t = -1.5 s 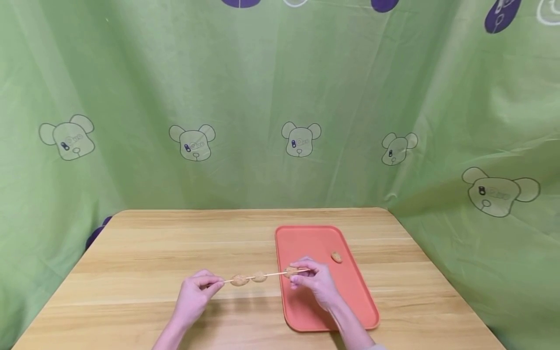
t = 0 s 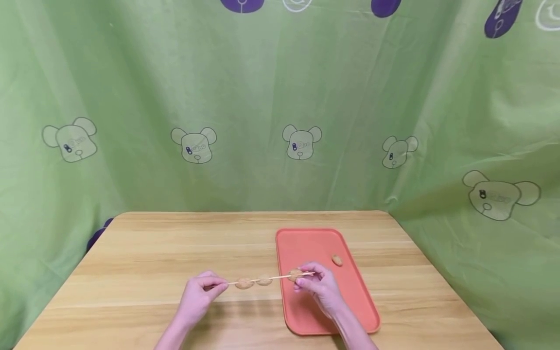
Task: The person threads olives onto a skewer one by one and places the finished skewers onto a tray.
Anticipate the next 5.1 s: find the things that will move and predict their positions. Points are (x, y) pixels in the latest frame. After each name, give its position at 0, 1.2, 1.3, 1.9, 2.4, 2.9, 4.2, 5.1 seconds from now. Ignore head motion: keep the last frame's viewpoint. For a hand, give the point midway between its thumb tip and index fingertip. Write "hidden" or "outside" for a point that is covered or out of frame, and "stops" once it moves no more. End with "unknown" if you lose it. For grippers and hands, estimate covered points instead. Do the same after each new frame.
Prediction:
yellow-brown olive: (295, 275) (288, 276) (287, 276) (286, 278) (287, 278) (287, 277) (274, 275) (272, 274)
right hand: (311, 275) (303, 276) (303, 276) (303, 277) (304, 277) (303, 277) (345, 254) (351, 253)

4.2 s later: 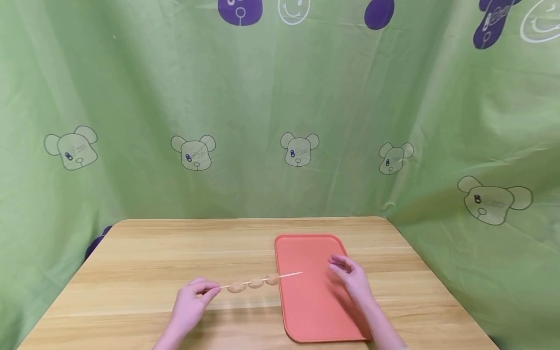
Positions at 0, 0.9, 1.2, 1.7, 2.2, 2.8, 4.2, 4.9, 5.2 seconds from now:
yellow-brown olive: hidden (336, 266) (335, 266) (336, 267) (335, 265) (324, 267) (308, 277) stops
right hand: (343, 259) (349, 258) (347, 259) (347, 259) (346, 260) (336, 265) (321, 274) stops

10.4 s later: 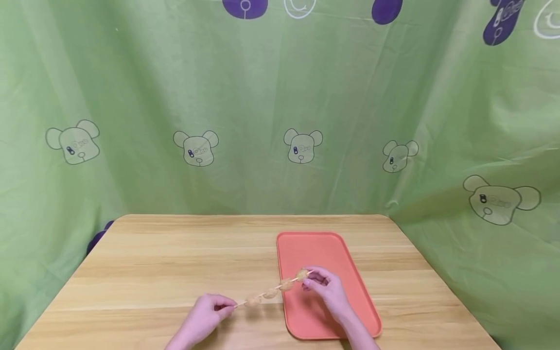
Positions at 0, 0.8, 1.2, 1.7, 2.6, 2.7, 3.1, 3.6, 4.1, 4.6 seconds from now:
wooden skewer with olives: (267, 294) (288, 301) (295, 295) (295, 278) (302, 253) (305, 253) (315, 262) (316, 270) stops
yellow-brown olive: (285, 285) (302, 286) (306, 278) (301, 260) (302, 237) (304, 237) (313, 247) (314, 256) (311, 259) (310, 259)
yellow-brown olive: (302, 275) (313, 269) (314, 261) (306, 244) (301, 223) (303, 223) (312, 234) (310, 244) (308, 248) (306, 248)
left hand: (252, 306) (278, 331) (289, 329) (297, 314) (317, 284) (320, 284) (332, 292) (338, 296) stops
right hand: (317, 274) (329, 268) (332, 261) (352, 266) (381, 299) stops

